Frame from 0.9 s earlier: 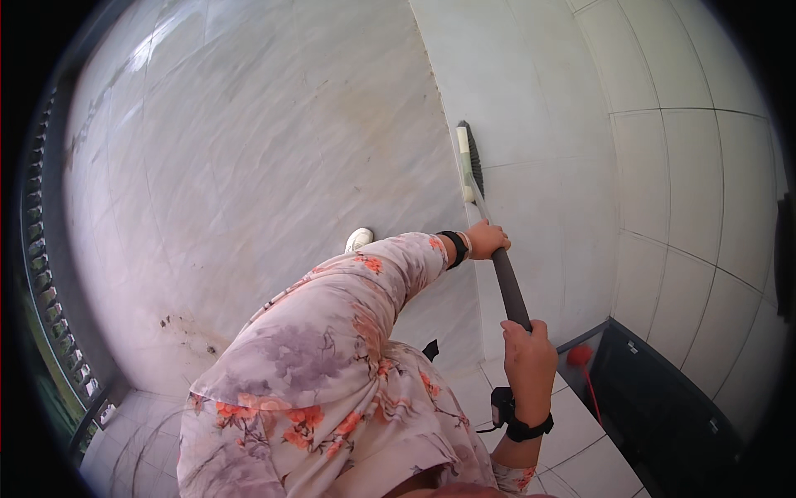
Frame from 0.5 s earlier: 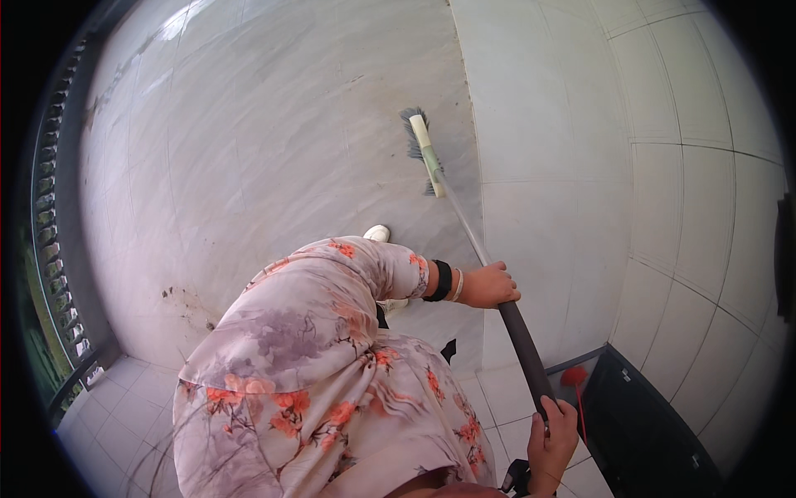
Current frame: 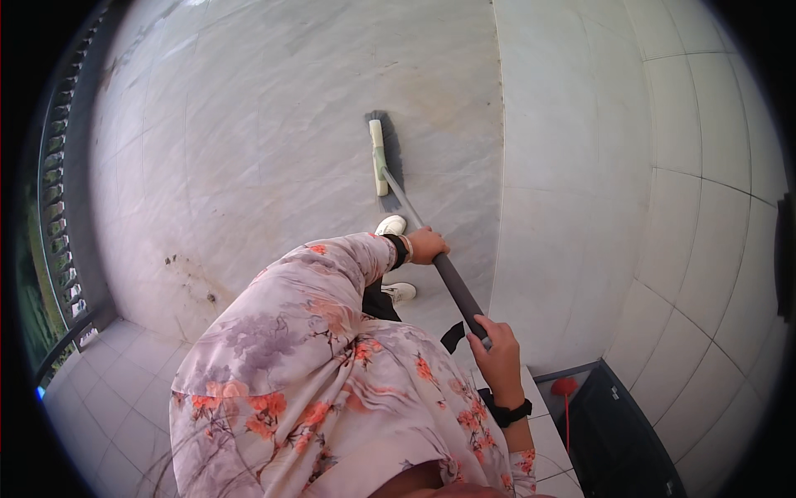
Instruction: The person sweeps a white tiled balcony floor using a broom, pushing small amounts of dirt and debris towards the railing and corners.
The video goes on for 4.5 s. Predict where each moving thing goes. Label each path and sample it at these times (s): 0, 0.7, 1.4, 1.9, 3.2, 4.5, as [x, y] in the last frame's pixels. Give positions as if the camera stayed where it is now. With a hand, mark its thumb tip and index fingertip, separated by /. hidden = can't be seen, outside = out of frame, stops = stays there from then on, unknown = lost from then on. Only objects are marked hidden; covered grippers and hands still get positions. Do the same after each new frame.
long-handled broom with grey bristles: [414, 217] [481, 266] [456, 206] [459, 283] [433, 227] [415, 213]
left hand: [435, 261]/[437, 258] [495, 315]/[497, 311] [476, 254]/[478, 251] [459, 335]/[462, 333] [451, 278]/[454, 274] [443, 257]/[446, 254]
right hand: [472, 337]/[481, 318] [550, 396]/[557, 379] [533, 340]/[534, 329] [462, 419]/[471, 399] [508, 365]/[513, 339] [514, 343]/[522, 320]

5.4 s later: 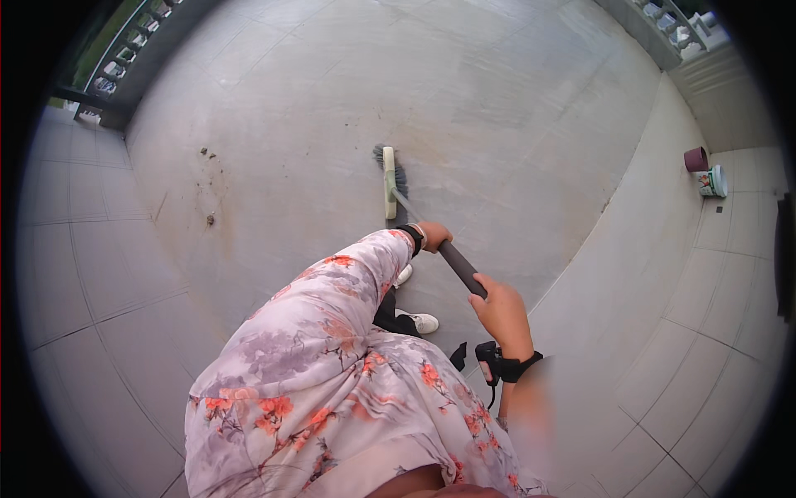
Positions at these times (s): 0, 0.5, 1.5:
long-handled broom with grey bristles: [414, 215] [371, 239] [306, 373]
left hand: [435, 252]/[442, 248] [422, 297]/[429, 290] [326, 369]/[340, 362]
right hand: [472, 299]/[477, 277] [495, 374]/[503, 350] [243, 418]/[256, 388]

